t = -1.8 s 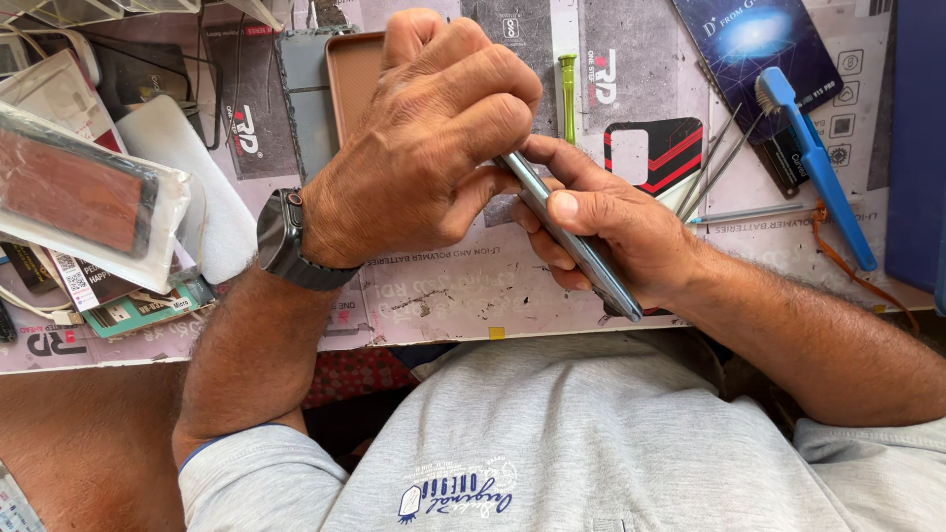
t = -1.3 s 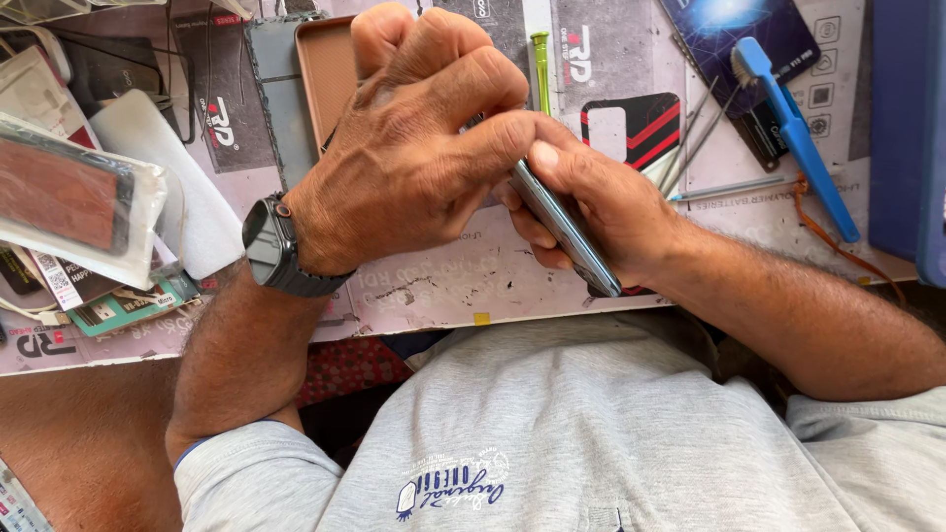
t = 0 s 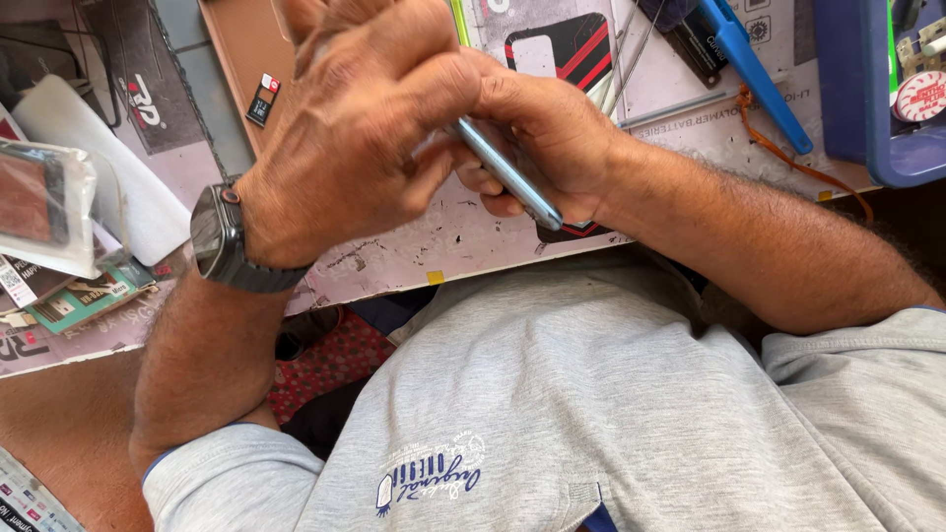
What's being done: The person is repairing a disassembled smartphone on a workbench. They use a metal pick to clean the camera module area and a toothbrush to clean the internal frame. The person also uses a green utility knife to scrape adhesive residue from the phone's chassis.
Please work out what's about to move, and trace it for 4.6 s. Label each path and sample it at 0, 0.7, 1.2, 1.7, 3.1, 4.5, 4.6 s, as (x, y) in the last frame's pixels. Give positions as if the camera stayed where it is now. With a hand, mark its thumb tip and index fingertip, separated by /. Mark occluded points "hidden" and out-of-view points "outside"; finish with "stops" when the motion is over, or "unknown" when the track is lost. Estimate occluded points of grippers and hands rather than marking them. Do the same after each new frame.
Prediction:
opened smartphone: (473, 130) (470, 146) (512, 197) (392, 63) (410, 62) (460, 131) (453, 130)
left hand: (452, 137)/(461, 101) (468, 160)/(463, 143) (497, 188)/(497, 169) (374, 78)/(374, 128) (538, 233)/(551, 214) (401, 88)/(352, 4) (401, 101)/(351, 15)
right hand: (469, 68)/(430, 100) (457, 65)/(431, 107) (452, 82)/(408, 92) (433, 93)/(410, 104) (433, 118)/(414, 97) (471, 126)/outside (461, 161)/outside

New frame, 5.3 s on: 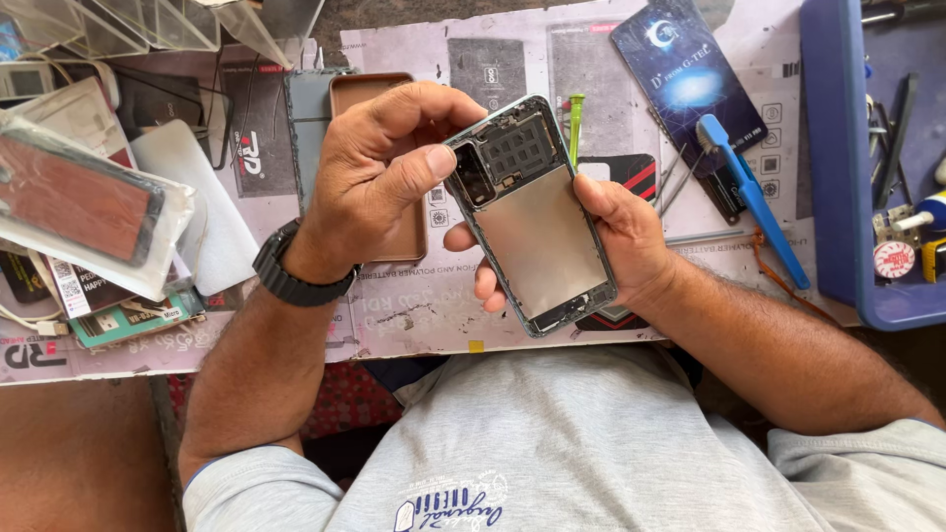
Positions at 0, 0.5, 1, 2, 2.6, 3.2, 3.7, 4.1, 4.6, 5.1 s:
opened smartphone: (529, 217) (513, 226) (496, 219) (496, 207) (497, 208) (496, 209) (497, 194) (509, 185) (505, 182) (508, 176)
small lime-green screwdriver: (575, 143) (575, 143) (575, 143) (541, 126) (555, 125) (563, 124) (566, 145) stops
green utility knife: (852, 236) (852, 236) (852, 236) (852, 236) (852, 236) (852, 236) (852, 236) (852, 236) (896, 93) outside
left hand: (448, 158)/(476, 124) (427, 168)/(445, 123) (460, 146)/(473, 134) (465, 125)/(458, 115) (460, 125)/(453, 116) (460, 125)/(456, 110) (485, 106)/(483, 97) (493, 98)/(501, 85) (493, 98)/(505, 77) (488, 89)/(492, 75)
right hand: (584, 170)/(471, 184) (560, 181)/(458, 201) (547, 139)/(569, 93) (531, 140)/(555, 83) (537, 138)/(562, 87) (537, 133)/(570, 83) (553, 155)/(566, 134) (585, 186)/(580, 176) (918, 128)/outside outside

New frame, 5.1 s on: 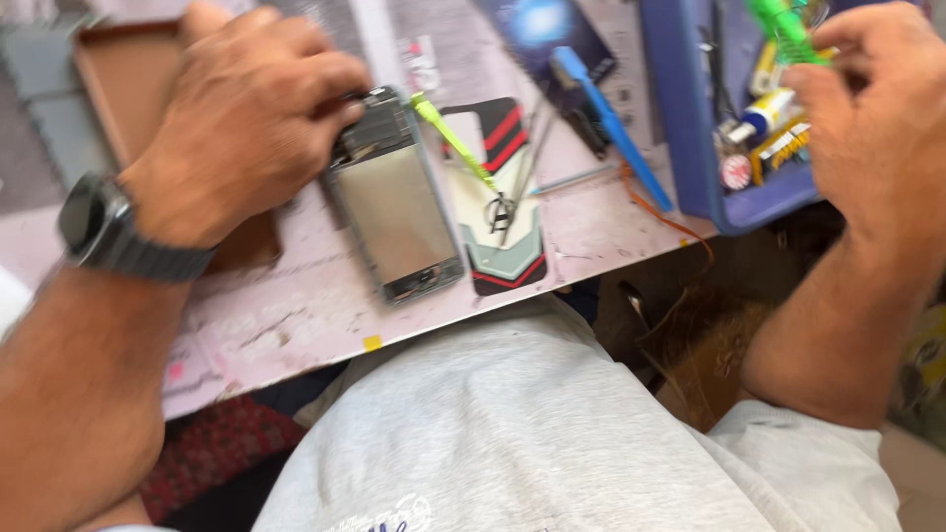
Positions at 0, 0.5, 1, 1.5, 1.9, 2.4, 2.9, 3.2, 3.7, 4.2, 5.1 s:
opened smartphone: (393, 197) (390, 218) (388, 209) (383, 210) (388, 217) (411, 226) stops
green utility knife: (783, 30) (579, 145) (488, 143) (518, 86) (449, 171) (421, 170) (396, 142) (400, 148) (390, 138) (381, 143) (404, 144)
blue toothbrush: (612, 126) (612, 126) (612, 126) (616, 51) (627, 107) stops
metal tweezers: (525, 170) (525, 170) (523, 125) (559, 54) (587, 100) stops
left hand: (358, 107)/(359, 92) (356, 138)/(359, 125) (352, 121)/(348, 120) (348, 124)/(341, 122) (354, 128)/(348, 119) (373, 182)/(392, 102) (373, 163)/(393, 133) (385, 169)/(402, 142) (375, 153)/(390, 135) (355, 136)/(371, 124) (391, 155)/(403, 137)
right hand: (776, 83)/(803, 64) (619, 212)/(595, 148) (489, 189)/(478, 185) (518, 113)/(502, 125) (476, 226)/(430, 183) (467, 218)/(426, 207) (444, 200)/(416, 164) (453, 185)/(422, 186) (451, 183)/(422, 179) (456, 196)/(412, 160) (464, 187)/(438, 180)

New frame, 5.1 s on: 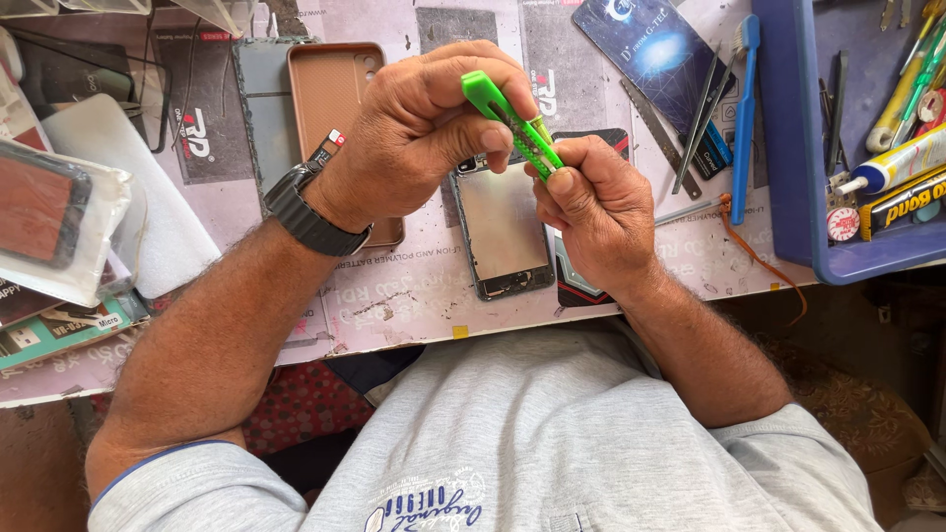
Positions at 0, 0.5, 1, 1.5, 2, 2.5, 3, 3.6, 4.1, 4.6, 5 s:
green utility knife: (517, 130) (530, 126) (577, 115) (544, 150) (544, 141) (536, 120) (518, 115) (476, 151) (484, 158) stops
left hand: (509, 136)/(521, 121) (503, 141)/(511, 102) (527, 149)/(520, 127) (530, 160)/(541, 103) (529, 157)/(538, 132) (526, 143)/(543, 124) (508, 112)/(530, 138) (491, 97)/(509, 136) (501, 105)/(488, 167) (504, 110)/(489, 173) (498, 113)/(496, 168)
right hand: (565, 177)/(541, 169) (579, 159)/(570, 127) (638, 120)/(631, 87) (572, 141)/(583, 91) (558, 149)/(584, 92) (541, 142)/(567, 59) (535, 111)/(536, 61) (502, 115)/(499, 81) (526, 109)/(531, 108) (523, 113)/(534, 115) (520, 114)/(530, 119)

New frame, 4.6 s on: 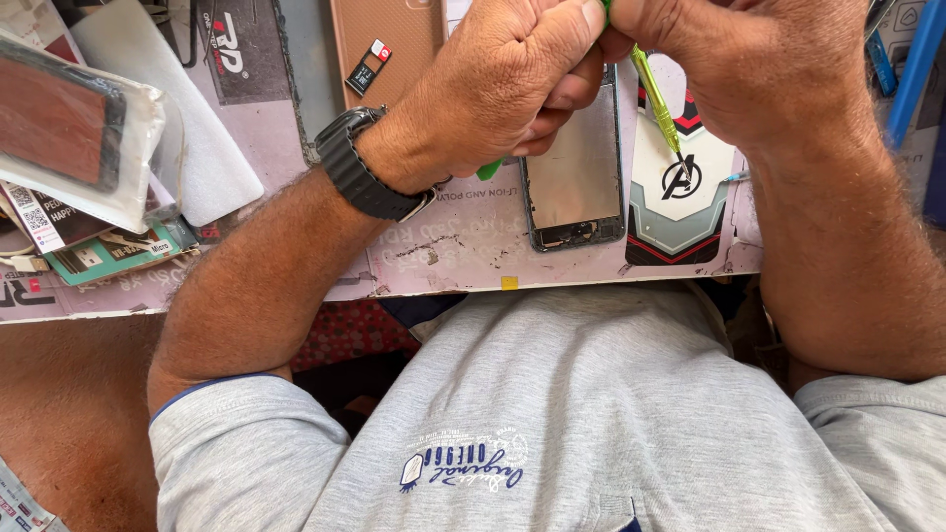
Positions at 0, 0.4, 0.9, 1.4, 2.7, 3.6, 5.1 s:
green utility knife: (559, 71) (551, 73) outside (548, 65) outside outside outside
left hand: outside/(563, 87) (583, 2)/(572, 80) outside (599, 26)/outside outside outside outside/(564, 12)
right hand: (617, 4)/(630, 7) (612, 7)/(624, 14) outside (572, 19)/outside (585, 28)/(535, 28) (582, 51)/(530, 33) (576, 32)/(552, 31)

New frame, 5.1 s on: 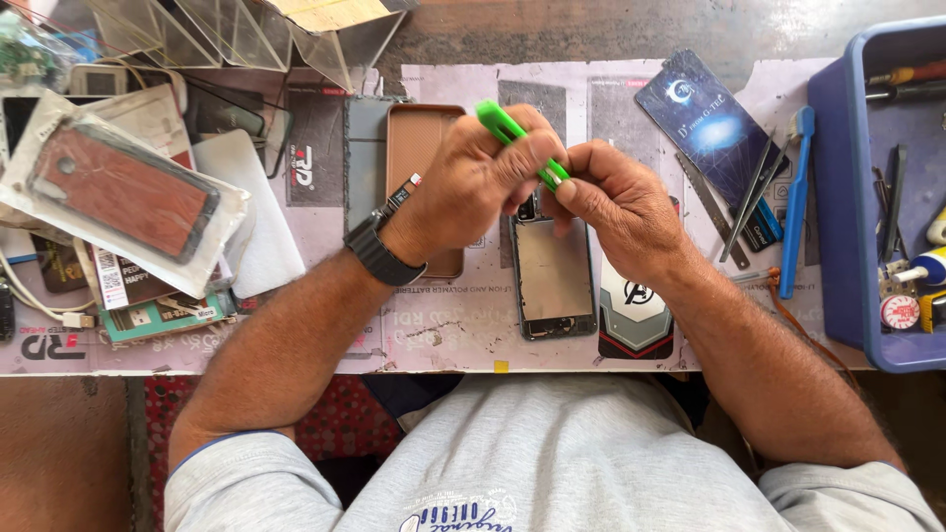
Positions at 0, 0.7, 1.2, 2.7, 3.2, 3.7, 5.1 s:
green utility knife: (526, 148) (547, 187) (553, 176) (524, 137) (516, 129) (525, 133) (522, 137)
left hand: (544, 142)/(555, 174) (563, 198)/(562, 163) (564, 205)/(557, 166) (507, 112)/(531, 113) (505, 110)/(527, 106) (517, 122)/(537, 117) (516, 131)/(537, 123)
right hand: (562, 184)/(546, 181) (566, 180)/(554, 163) (560, 203)/(541, 178) (563, 186)/(537, 183) (566, 181)/(537, 180) (569, 177)/(546, 176) (564, 188)/(541, 186)

